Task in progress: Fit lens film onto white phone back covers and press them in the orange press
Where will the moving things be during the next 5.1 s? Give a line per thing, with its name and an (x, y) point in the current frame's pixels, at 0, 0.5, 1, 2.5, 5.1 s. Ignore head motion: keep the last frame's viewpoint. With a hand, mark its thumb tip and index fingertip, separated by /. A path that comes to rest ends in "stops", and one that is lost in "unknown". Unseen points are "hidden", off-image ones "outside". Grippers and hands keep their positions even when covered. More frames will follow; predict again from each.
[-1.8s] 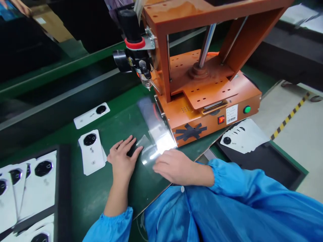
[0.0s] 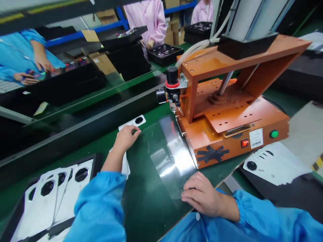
white phone back cover: (132, 123) (134, 124) (135, 123) (157, 189) (224, 185)
clear lens film: (179, 196) (179, 190) (180, 192) (148, 179) (202, 166)
left hand: (141, 131)/(139, 131) (133, 127)/(128, 126) (135, 120)/(131, 119) (174, 206)/(162, 196) (186, 160)/(189, 154)
right hand: (185, 198)/(183, 197) (187, 194)/(185, 193) (189, 195)/(186, 196) (148, 175)/(150, 179) (258, 207)/(240, 201)

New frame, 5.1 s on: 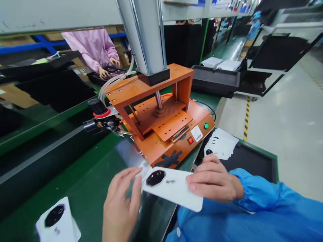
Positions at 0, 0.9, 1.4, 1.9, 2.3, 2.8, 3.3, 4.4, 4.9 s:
white phone back cover: (173, 186) (214, 140) (187, 126) (173, 126) (176, 130) stops
white phone back cover: (180, 132) (180, 132) (173, 146) (180, 166) (185, 182) (183, 171) (187, 173) (214, 150) (213, 152)
clear lens film: (155, 177) (201, 129) hidden hidden hidden hidden hidden hidden hidden
left hand: (139, 180)/(142, 171) (169, 132)/(165, 129) (173, 153)/(171, 152) unknown
right hand: (197, 189)/(187, 192) (235, 154)/(226, 152) (193, 130)/(187, 128) (176, 133)/(173, 129) (185, 131)/(182, 124) (210, 137)/(207, 128) (212, 140)/(207, 132) (215, 151)/(212, 146) (137, 222)/(136, 222)

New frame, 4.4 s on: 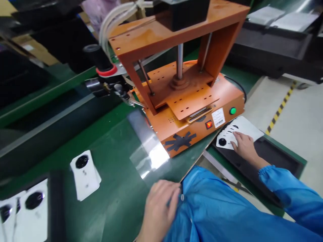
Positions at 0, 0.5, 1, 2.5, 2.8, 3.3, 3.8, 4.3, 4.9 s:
white phone back cover: (84, 174) (84, 174) (84, 174) (138, 187) (141, 187) (142, 183) (142, 183) (141, 184) (141, 186)
clear lens film: hidden (133, 151) (124, 155) (128, 160) (132, 176) (132, 176) (132, 177) stops
left hand: (175, 191)/(180, 186) (130, 154)/(128, 149) (127, 158)/(127, 155) (149, 203)/(133, 190) (156, 205)/(137, 194) (160, 196)/(148, 186) (161, 196)/(148, 186) (165, 197)/(148, 187) (162, 199)/(149, 192)
right hand: (231, 142)/(230, 135) (143, 187)/(143, 186) (126, 158)/(127, 158) (132, 164)/(133, 167) (131, 167)/(132, 170) (131, 174)/(134, 176) (132, 170)/(136, 173) (132, 171)/(134, 169) (162, 195)/(153, 191)

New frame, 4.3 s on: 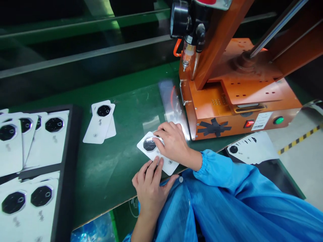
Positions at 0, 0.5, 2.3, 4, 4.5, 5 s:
white phone back cover: (248, 106) (248, 106) (248, 106) (262, 97) (240, 137) (221, 173)
white phone back cover: (158, 153) (157, 155) (264, 163) (284, 125) (242, 96) (244, 98)
clear lens film: (149, 144) (150, 146) (246, 144) (273, 104) hidden hidden
right hand: (154, 138)/(155, 137) (176, 171)/(168, 164) (305, 198)/(282, 183) (299, 149)/(297, 139) (254, 103)/(242, 98) (247, 111)/(242, 102)

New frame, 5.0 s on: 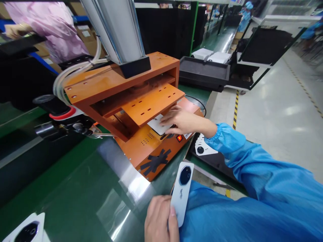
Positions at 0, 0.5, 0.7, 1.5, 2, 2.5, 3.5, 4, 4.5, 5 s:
white phone back cover: (182, 193) (174, 170) (173, 170) (208, 148) (206, 151) (206, 151) (207, 141) (207, 141) (215, 144) (214, 146)
white phone back cover: (159, 124) (165, 131) stops
stack of white phone back covers: (205, 145) (205, 145) (205, 145) (205, 145) (212, 139) (213, 140) (214, 134) (215, 133) (217, 131) (218, 135)
left hand: (169, 208)/(177, 205) (168, 184)/(168, 183) (167, 184)/(167, 186) (200, 198)/(199, 188) (197, 198)/(197, 189) (196, 196)/(195, 187) (204, 188)/(205, 184) (212, 158)/(208, 153) (207, 143)/(204, 138) (207, 144)/(204, 139)
right hand: (164, 134)/(160, 128) (201, 132)/(196, 125) (203, 129)/(195, 122) (207, 148)/(208, 146) (206, 149)/(209, 132) (209, 151)/(208, 141) (207, 143)/(207, 139) (206, 142)/(206, 137) (212, 132)/(214, 127) (209, 140)/(208, 133)

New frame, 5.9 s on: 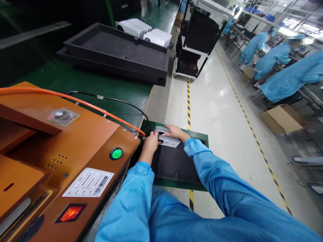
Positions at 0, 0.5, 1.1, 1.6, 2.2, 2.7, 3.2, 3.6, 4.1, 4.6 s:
left hand: (161, 141)/(158, 135) (162, 139)/(157, 133) (162, 137)/(158, 132) (161, 136)/(158, 132) (162, 134)/(158, 131) (174, 200)/(181, 183) unknown
right hand: (163, 134)/(164, 127) (165, 142)/(168, 128) (169, 139)/(175, 127) (178, 135)/(183, 131) (174, 133)/(179, 127) (163, 148)/(167, 139) outside unknown

